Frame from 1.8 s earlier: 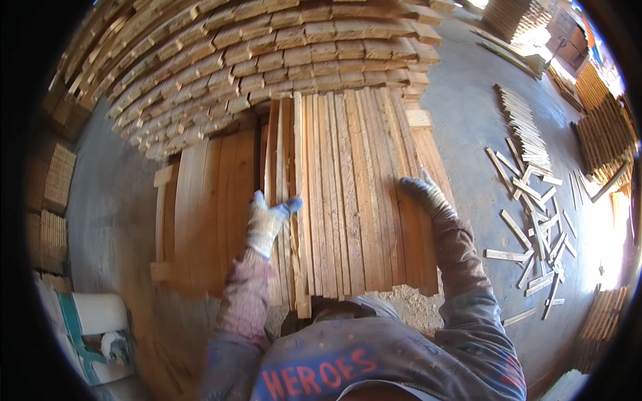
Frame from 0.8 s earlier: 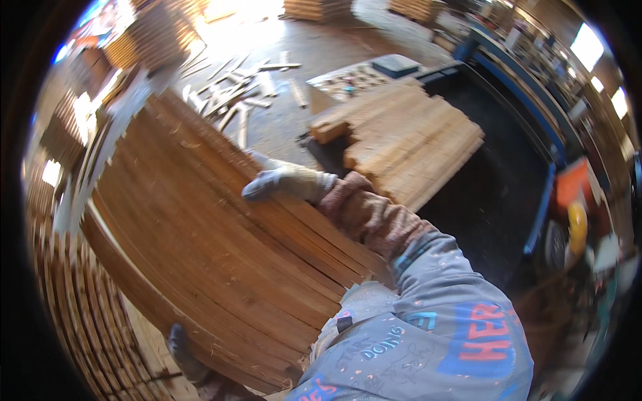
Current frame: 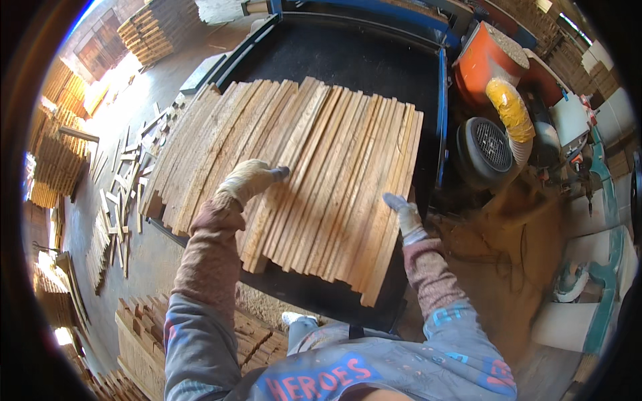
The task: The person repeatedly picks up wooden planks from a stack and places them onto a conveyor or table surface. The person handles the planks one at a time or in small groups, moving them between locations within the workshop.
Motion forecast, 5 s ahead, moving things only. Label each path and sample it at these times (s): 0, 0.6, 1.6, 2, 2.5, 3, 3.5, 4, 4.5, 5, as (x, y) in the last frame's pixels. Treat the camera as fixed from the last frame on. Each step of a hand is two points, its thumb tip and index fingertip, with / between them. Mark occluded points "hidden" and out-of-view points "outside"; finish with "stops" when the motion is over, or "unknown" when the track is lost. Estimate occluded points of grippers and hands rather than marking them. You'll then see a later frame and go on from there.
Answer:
few wooden planks: hidden outside outside outside (439, 207) (439, 191) (381, 127) (157, 156) (111, 336) (92, 287)
wooden plank: hidden outside outside outside outside outside outside outside (156, 397) (148, 374)
left hand: (289, 174)/(269, 168) outside outside (218, 400)/(195, 381) (333, 262)/(331, 231) (146, 165)/(148, 168) (178, 149)/(178, 152) (125, 300)/(130, 303) outside (148, 384)/(151, 389)
right hand: (385, 196)/(382, 195) (364, 154)/(378, 126) outside outside/(222, 379) (412, 248)/(447, 213) (436, 241)/(437, 237) (371, 224)/(403, 206) (186, 181)/(191, 171) (121, 316)/(126, 316) (103, 274)/(108, 275)

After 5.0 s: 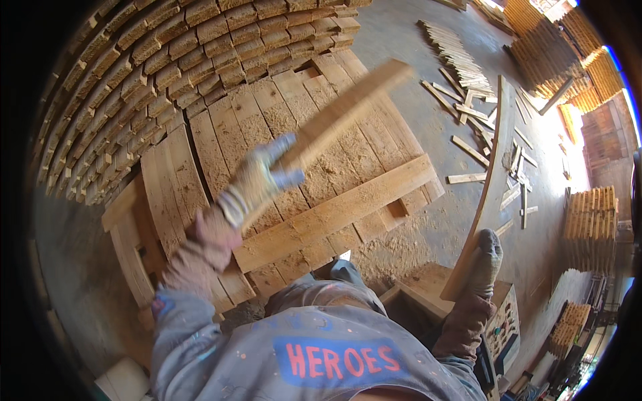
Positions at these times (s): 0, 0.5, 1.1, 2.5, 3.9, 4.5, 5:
few wooden planks: (494, 185) (419, 110) (437, 122) (299, 189) hidden hidden hidden
wooden plank: (321, 135) (341, 210) (368, 211) (181, 228) hidden hidden hidden
wooden plank: (336, 213) (350, 215) (375, 220) (181, 240) hidden hidden hidden
bundle of wooden planks: hidden hidden hidden hidden (157, 271) (142, 272) (153, 254)
small stack of planks: hidden hidden hidden hidden (193, 205) (193, 205) (214, 201)
small stack of planks: hidden hidden hidden hidden hidden (329, 170) (373, 130)
left hand: (307, 180)/(296, 138) (343, 232)/(317, 186) (354, 266)/(338, 215) (173, 257)/(180, 249) (147, 282)/(155, 271) (152, 244)/(126, 226) (207, 199)/(208, 198)
right hand: (487, 233)/(480, 238) (445, 137)/(440, 139) (459, 141)/(455, 139) (321, 222)/(318, 193) (158, 279)/(176, 233) (170, 264)/(177, 226) (378, 122)/(384, 122)

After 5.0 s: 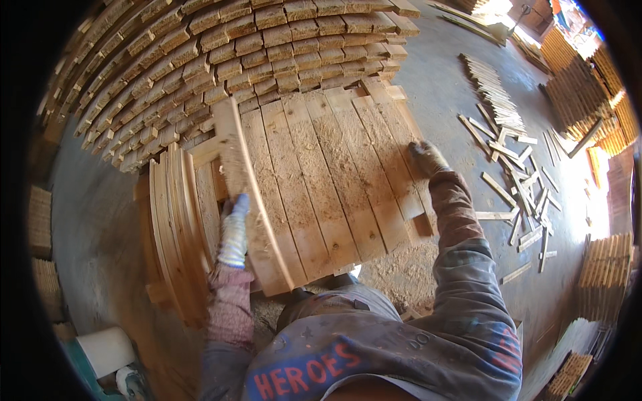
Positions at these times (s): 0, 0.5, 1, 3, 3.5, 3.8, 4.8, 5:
bundle of wooden planks: (181, 231) (181, 231) (181, 231) (186, 246) (318, 252) (468, 389) outside outside
small stack of planks: (251, 195) (278, 188) (305, 184) hidden hidden hidden hidden hidden
small stack of planks: (406, 150) (396, 155) (369, 162) hidden hidden hidden hidden hidden
left hand: (245, 192)/(245, 193) (271, 193)/(272, 194) (290, 193)/(292, 187) (152, 269)/(158, 265) (204, 206)/(221, 187) (457, 311)/(474, 288) outside outside
right hand: (410, 144)/(416, 145) (398, 148)/(393, 150) (371, 160)/(360, 162) (226, 233)/(248, 206) (363, 339)/(424, 281) outside outside outside

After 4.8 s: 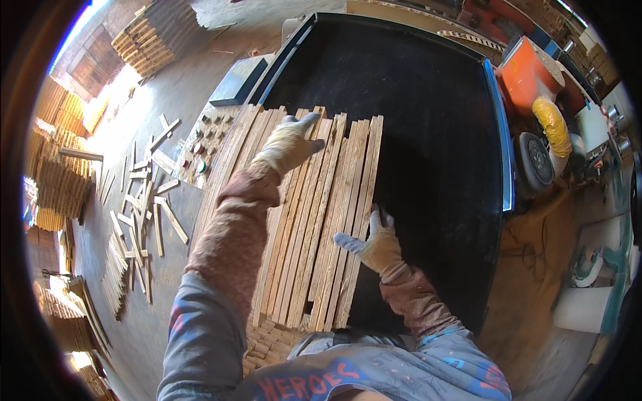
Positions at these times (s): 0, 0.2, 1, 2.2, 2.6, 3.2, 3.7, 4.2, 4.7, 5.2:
bundle of wooden planks: (296, 216) (298, 212) (278, 215) hidden hidden hidden hidden hidden hidden hidden
wooden plank: (223, 390) (223, 390) (223, 390) (239, 393) outside outside outside outside hidden hidden
left hand: (322, 145)/(317, 114) (352, 131)/(345, 110) (109, 128)/(110, 113) outside outside outside outside outside outside outside
right hand: (341, 233)/(369, 208) (337, 235)/(372, 209) (346, 227)/(355, 219) (226, 379)/(212, 399) outside outside outside outside outside outside

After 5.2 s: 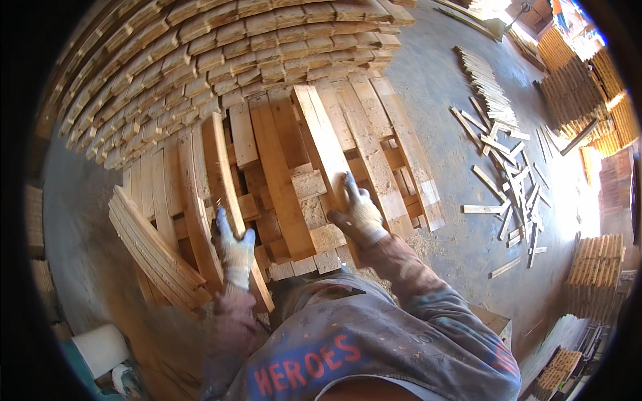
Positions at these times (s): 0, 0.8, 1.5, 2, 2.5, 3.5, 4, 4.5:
few wooden planks: (233, 206) (264, 184) (124, 278) hidden hidden hidden hidden hidden
few wooden planks: (329, 165) (418, 154) (427, 167) (164, 206) (177, 213) hidden hidden hidden
wooden plank: hidden (341, 175) (341, 175) (341, 175) (341, 175) (341, 175) (367, 197) (333, 178)
wooden plank: hidden (352, 226) (352, 226) hidden hidden (366, 230) (424, 220) (338, 196)
left hand: (246, 231)/(220, 206) (279, 214)/(283, 212) (142, 299)/(133, 301) (165, 279)/(152, 290) (187, 239)/(184, 223) (253, 226)/(242, 194) (336, 247)/(333, 219) (299, 277)/(296, 241)
right hand: (333, 217)/(352, 172) (422, 170)/(418, 160) (440, 174)/(443, 153) (190, 241)/(199, 178) (202, 239)/(208, 184) (359, 241)/(347, 216) (432, 199)/(425, 199) (412, 135)/(424, 126)

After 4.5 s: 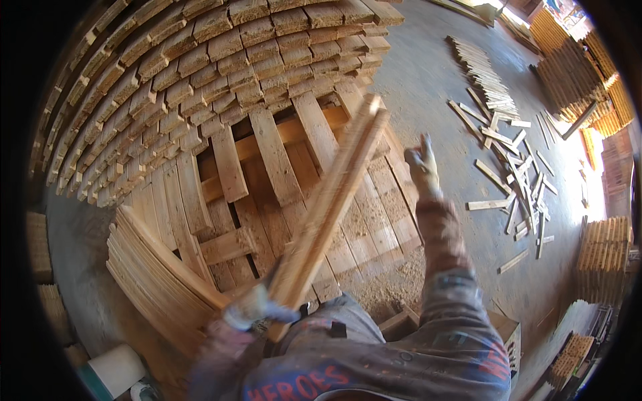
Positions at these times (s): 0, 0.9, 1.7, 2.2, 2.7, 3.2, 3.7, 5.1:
bundle of wooden planks: (160, 281) (160, 281) (160, 281) (162, 287) (164, 285) (163, 298) (183, 332) outside
wooden plank: (321, 211) (205, 222) (116, 339) hidden hidden hidden hidden hidden
wooden plank: (331, 221) (216, 232) (128, 328) hidden hidden hidden hidden hidden
wooden plank: (289, 132) (304, 152) (348, 219) (207, 263) hidden hidden hidden hidden
left hand: (293, 320)/(289, 278) (231, 353)/(209, 310) (171, 377)/(153, 368) (200, 351)/(198, 344) (139, 328)/(146, 316) (144, 332)/(148, 323) (124, 329)/(130, 303) outside/(294, 399)
right hand: (405, 150)/(418, 137) (392, 177)/(389, 147) (357, 232)/(369, 214) (244, 296)/(247, 261) (183, 243)/(183, 229) (186, 273)/(173, 266) (214, 400)/(249, 380) outside

